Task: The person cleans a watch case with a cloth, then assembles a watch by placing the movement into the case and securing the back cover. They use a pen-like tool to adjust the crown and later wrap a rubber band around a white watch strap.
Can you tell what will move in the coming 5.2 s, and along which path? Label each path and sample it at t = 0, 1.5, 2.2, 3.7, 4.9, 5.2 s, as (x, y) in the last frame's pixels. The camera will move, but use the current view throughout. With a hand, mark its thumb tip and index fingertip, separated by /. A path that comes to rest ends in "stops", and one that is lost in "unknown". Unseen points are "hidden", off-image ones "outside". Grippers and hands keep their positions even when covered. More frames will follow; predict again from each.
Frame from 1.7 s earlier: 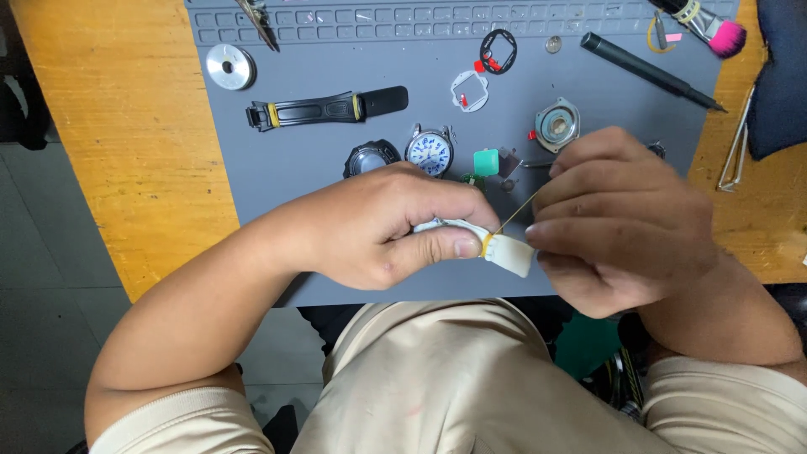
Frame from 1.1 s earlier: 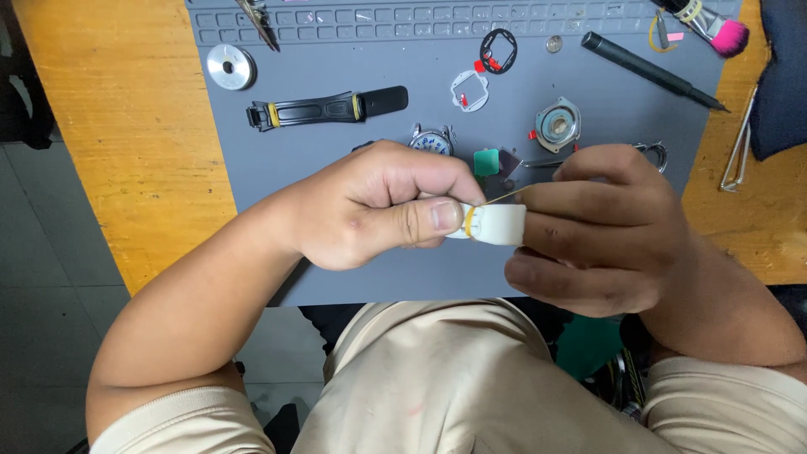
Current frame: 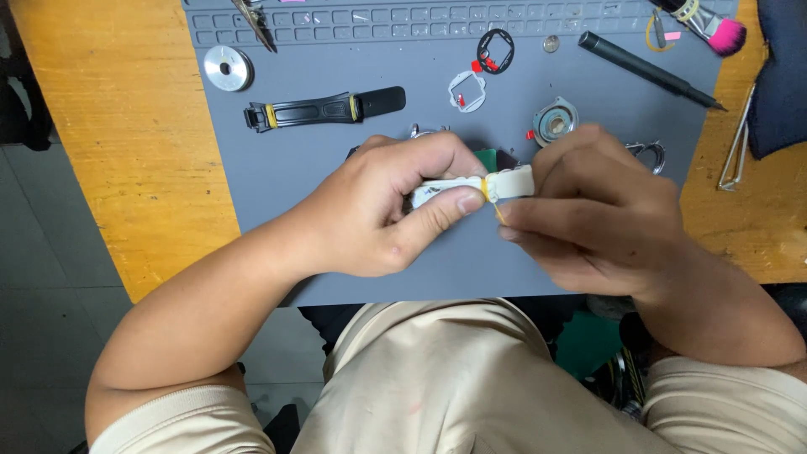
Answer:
long white watch strap with holes: (464, 189) (479, 221) (479, 167) (483, 192) (459, 171) (454, 166)
yellow rubber band: (490, 198) (496, 217) (497, 177) (510, 165) (510, 162) (510, 153)
left hand: (476, 196)/(477, 195) (481, 223)/(463, 208) (471, 168)/(472, 151) (480, 187)/(478, 176) (470, 190)/(477, 177) (467, 178)/(473, 168)
right hand: (505, 214)/(508, 213) (511, 214)/(521, 218) (526, 196)/(519, 190) (496, 236)/(533, 222) (487, 309)/(518, 224) (487, 279)/(529, 201)

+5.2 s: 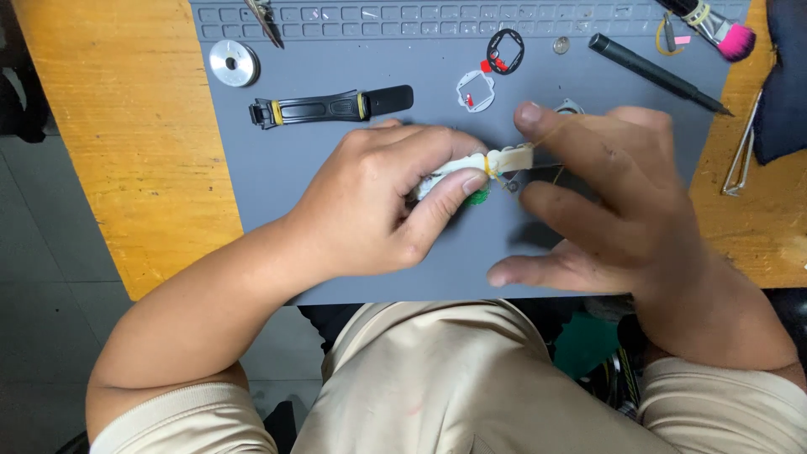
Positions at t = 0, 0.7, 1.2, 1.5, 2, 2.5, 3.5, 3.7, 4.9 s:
long white watch strap with holes: (464, 165) (452, 187) (437, 134) (443, 157) (437, 142) (432, 141) (432, 142) (432, 149) (440, 165)
short white watch strap: (441, 178) (423, 189) (413, 154) (419, 166) (409, 154) (406, 153) (405, 159) (407, 160) (415, 172)
yellow rubber band: (520, 153) (542, 181) (520, 138) (536, 135) (537, 131) (531, 154) (542, 152) (544, 138) (564, 124)
left hand: (477, 177)/(482, 168) (476, 198)/(470, 215) (456, 140)/(448, 159) (468, 158)/(467, 186) (463, 142)/(464, 164) (460, 138)/(452, 174) (457, 137)/(434, 179) (461, 142)/(451, 186) (475, 165)/(457, 198)
right hand: (494, 280)/(536, 202) (502, 225)/(535, 167) (496, 214)/(502, 150) (522, 158)/(518, 100) (496, 182)/(505, 142) (529, 157)/(515, 118) (513, 162)/(514, 126) (515, 156)/(517, 99) (501, 157)/(506, 91)

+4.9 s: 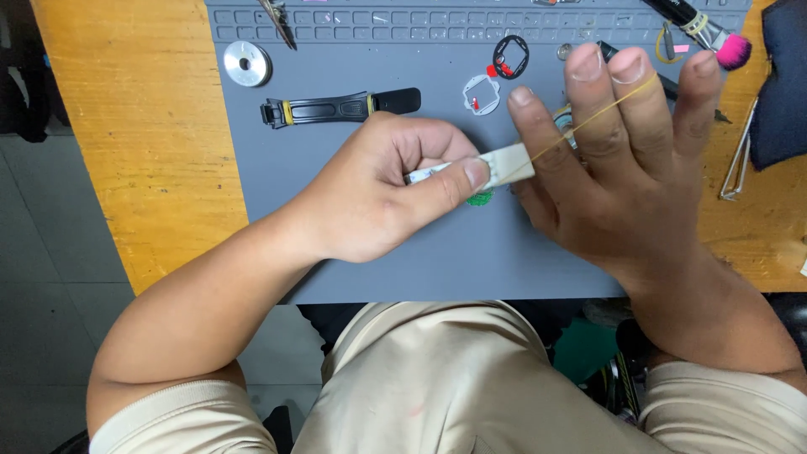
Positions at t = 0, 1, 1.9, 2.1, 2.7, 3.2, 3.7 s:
long white watch strap with holes: (449, 169) (468, 110) (380, 69) (382, 65) (354, 63) stops
short white watch strap: (426, 175) (495, 118) (698, 73) (703, 73) (493, 222) (478, 114) (461, 72)
left hand: (485, 168)/(466, 200) (477, 136)/(490, 109) (400, 74)/(378, 36) (395, 67)/(375, 37) (495, 201)/(511, 179) (456, 128)/(448, 127) (438, 84)/(430, 80)

